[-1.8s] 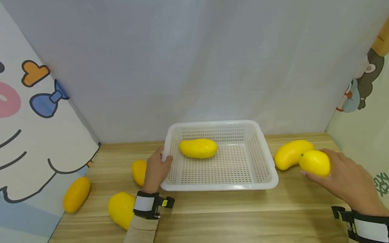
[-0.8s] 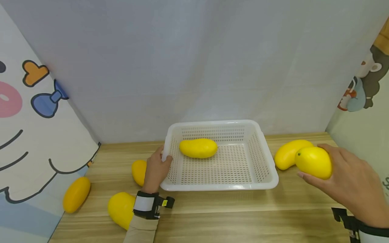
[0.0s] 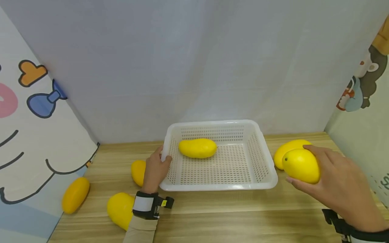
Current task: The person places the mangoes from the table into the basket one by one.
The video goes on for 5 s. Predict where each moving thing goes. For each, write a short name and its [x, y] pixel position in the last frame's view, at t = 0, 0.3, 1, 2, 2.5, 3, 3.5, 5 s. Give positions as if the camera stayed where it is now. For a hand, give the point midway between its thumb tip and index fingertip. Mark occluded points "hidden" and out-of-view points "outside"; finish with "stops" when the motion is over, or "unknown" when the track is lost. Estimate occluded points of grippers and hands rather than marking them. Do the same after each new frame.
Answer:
yellow mango: [302, 166] [298, 168] [288, 170] [256, 158] [240, 139] [231, 128] [223, 125] [223, 135]
right hand: [289, 162] [286, 165] [275, 167] [247, 156] [232, 138] [224, 129] [218, 126] [218, 135]

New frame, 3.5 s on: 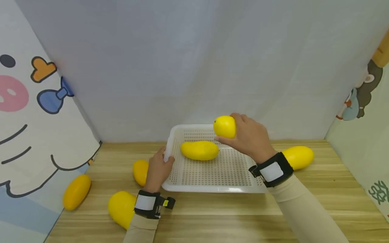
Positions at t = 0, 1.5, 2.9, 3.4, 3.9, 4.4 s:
yellow mango: [226, 128] [225, 138] [228, 148] stops
right hand: [221, 128] [220, 138] [219, 143] stops

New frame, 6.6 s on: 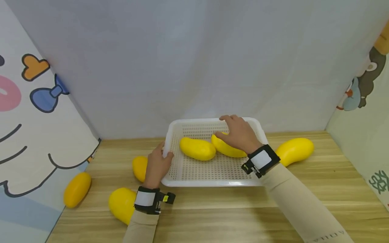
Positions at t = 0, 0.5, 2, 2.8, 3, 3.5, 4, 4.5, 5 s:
right hand: [214, 126] [215, 121] [248, 157] [245, 162] [248, 160] [262, 151] [274, 142] [285, 130] [290, 129]

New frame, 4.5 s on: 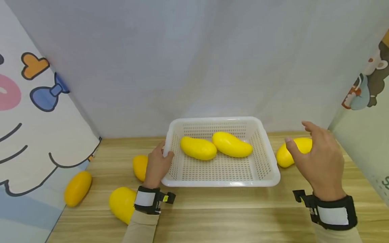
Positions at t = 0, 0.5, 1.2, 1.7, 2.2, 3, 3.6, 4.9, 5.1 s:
yellow mango: [295, 151] [295, 151] [295, 151] [294, 150] [295, 151] [294, 154] [294, 153] [312, 141] [314, 141]
right hand: [288, 131] [293, 129] [292, 135] [291, 137] [289, 138] [280, 140] [281, 141] [300, 125] [302, 124]

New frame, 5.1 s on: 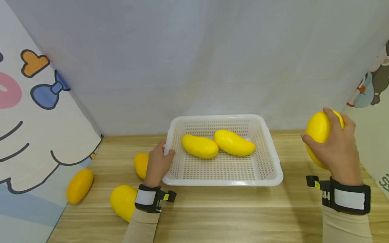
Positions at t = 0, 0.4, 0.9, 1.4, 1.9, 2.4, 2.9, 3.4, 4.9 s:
yellow mango: [322, 138] [322, 136] [317, 136] [307, 135] [297, 135] [285, 137] [274, 141] [265, 145] [229, 147]
right hand: [306, 123] [306, 121] [301, 122] [289, 125] [281, 129] [269, 134] [259, 141] [250, 145] [216, 150]

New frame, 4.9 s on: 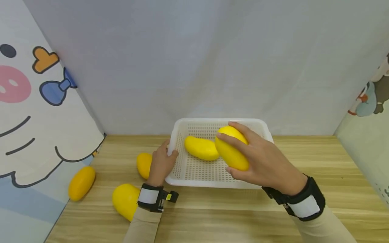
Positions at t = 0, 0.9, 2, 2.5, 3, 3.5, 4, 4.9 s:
yellow mango: [233, 148] [211, 151] [200, 160] [198, 165] [196, 167] [197, 168] [198, 170] [200, 171]
right hand: [220, 151] [201, 155] [189, 161] [188, 164] [186, 165] stops

